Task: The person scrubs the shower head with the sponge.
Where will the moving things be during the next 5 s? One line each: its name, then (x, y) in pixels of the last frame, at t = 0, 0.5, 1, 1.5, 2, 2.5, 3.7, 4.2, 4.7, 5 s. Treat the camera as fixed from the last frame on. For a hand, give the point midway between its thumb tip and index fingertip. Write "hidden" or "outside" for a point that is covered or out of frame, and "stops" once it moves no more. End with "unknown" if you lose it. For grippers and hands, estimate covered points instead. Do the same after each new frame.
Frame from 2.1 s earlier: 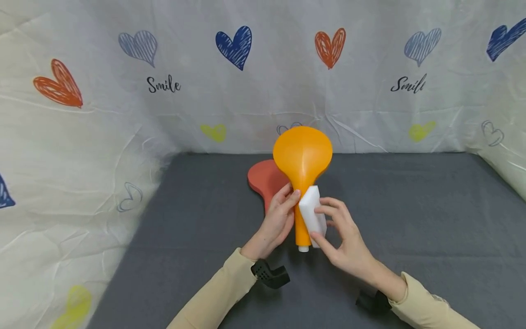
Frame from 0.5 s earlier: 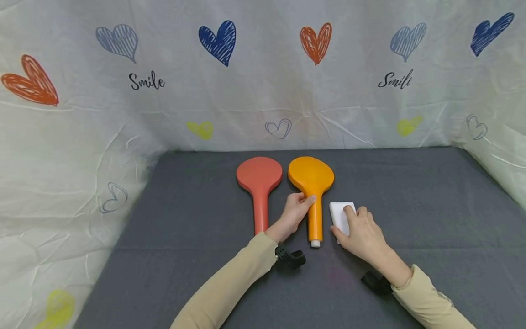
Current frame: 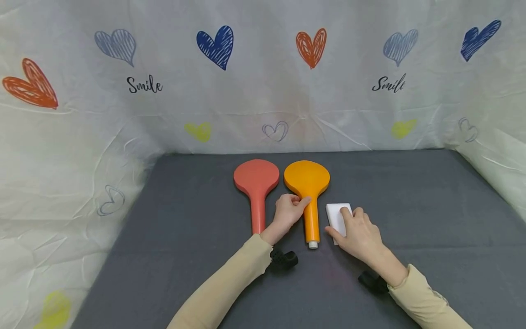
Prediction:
orange shower head: (309, 189) (297, 198) stops
coral red shower head: (257, 189) (257, 187) (258, 190) (259, 189) (274, 177) (290, 181) (285, 188) (295, 179) (298, 154) (291, 176)
white sponge: (339, 219) (336, 223) (336, 221) (340, 213) (303, 175) (286, 146) (279, 159) (317, 129) (274, 178) (315, 131)
left hand: (289, 198) (242, 190) (244, 205) (248, 200) (261, 198) (275, 205) stops
right hand: (318, 219) (317, 213) (316, 222) (321, 214) (287, 186) (271, 159) (267, 173) (296, 142) (266, 186) (296, 145)

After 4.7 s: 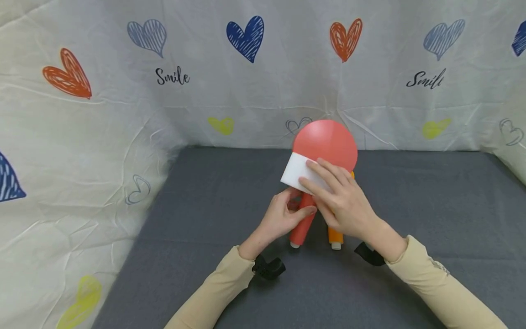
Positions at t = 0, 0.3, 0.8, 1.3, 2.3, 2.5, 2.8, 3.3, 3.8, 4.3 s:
coral red shower head: (325, 151) (317, 173) (311, 184) (307, 176) (312, 185) (316, 175) (314, 170) (313, 168) (317, 169) (327, 177)
white sponge: (303, 175) (348, 127) (317, 169) (330, 158) (325, 168) (351, 138) (354, 137) (357, 137) (366, 152) (370, 134)
left hand: (297, 198) (298, 200) (295, 193) (297, 192) (299, 196) (300, 199) (298, 194) (294, 189) (291, 189) (291, 194)
right hand: (294, 182) (326, 141) (306, 178) (315, 171) (312, 179) (332, 151) (335, 149) (339, 145) (351, 153) (358, 139)

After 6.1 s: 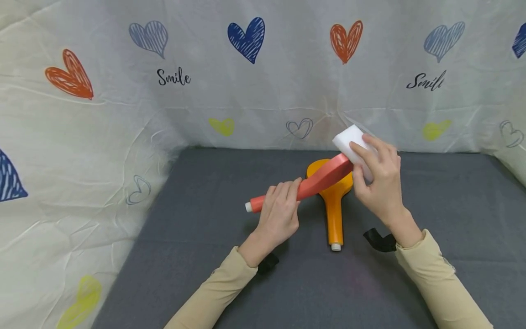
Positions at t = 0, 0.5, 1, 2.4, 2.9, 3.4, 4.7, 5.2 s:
coral red shower head: (317, 182) (314, 185) (306, 194) (326, 185) (322, 191) (318, 190) (323, 187) (312, 187)
white sponge: (353, 149) (331, 159) (314, 175) (352, 143) (323, 161) (324, 167) (330, 154) (319, 177)
left hand: (283, 189) (284, 191) (284, 193) (305, 198) (304, 198) (300, 194) (301, 197) (292, 189)
right hand: (334, 156) (312, 171) (300, 185) (328, 153) (310, 168) (309, 174) (313, 162) (299, 188)

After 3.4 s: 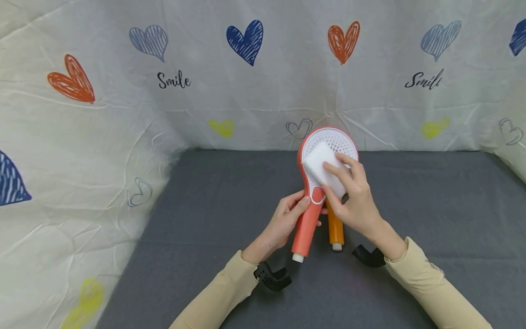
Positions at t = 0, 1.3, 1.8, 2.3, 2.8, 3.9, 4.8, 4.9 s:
coral red shower head: (318, 190) (323, 187) (312, 187) (305, 170) (302, 171) (296, 167) (302, 168) (307, 168)
white sponge: (324, 166) (330, 154) (319, 177) (302, 219) (304, 212) (303, 224) (307, 222) (313, 201)
left hand: (300, 194) (301, 197) (292, 189) (285, 185) (287, 186) (284, 181) (287, 183) (290, 185)
right hand: (309, 174) (313, 162) (299, 188) (289, 226) (290, 221) (291, 229) (293, 227) (298, 211)

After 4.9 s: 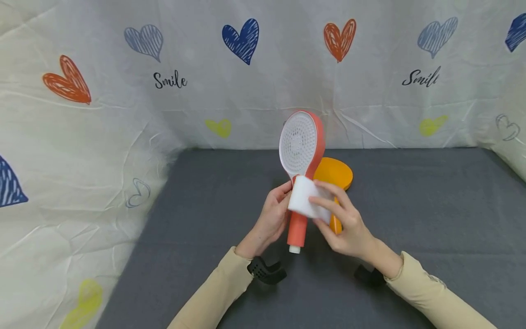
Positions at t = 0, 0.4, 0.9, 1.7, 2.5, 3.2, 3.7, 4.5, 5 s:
coral red shower head: (304, 166) (301, 167) (304, 167) (297, 166) (291, 165) (284, 162) (283, 157) (285, 161) (290, 168)
white sponge: (310, 199) (306, 205) (306, 202) (299, 228) (297, 230) (293, 227) (301, 174) (304, 169) (295, 221)
left hand: (288, 184) (287, 183) (288, 185) (285, 182) (281, 179) (276, 176) (278, 180) (282, 183) (276, 181)
right hand: (295, 209) (292, 215) (292, 211) (287, 230) (284, 233) (281, 231) (286, 190) (288, 183) (281, 226)

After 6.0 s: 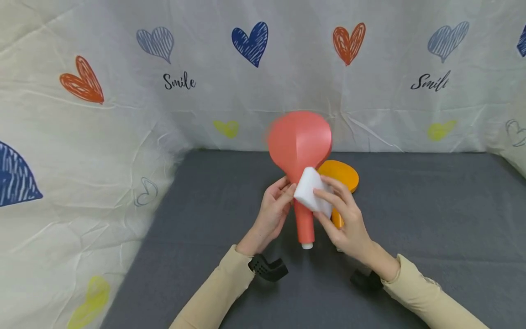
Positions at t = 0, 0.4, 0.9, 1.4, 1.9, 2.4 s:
coral red shower head: (298, 167) (300, 170) (309, 173) (298, 167) (293, 173) hidden
white sponge: (313, 191) (316, 203) (330, 185) (315, 224) (307, 212) hidden
right hand: (299, 203) (299, 209) (309, 194) (298, 225) (291, 217) unknown

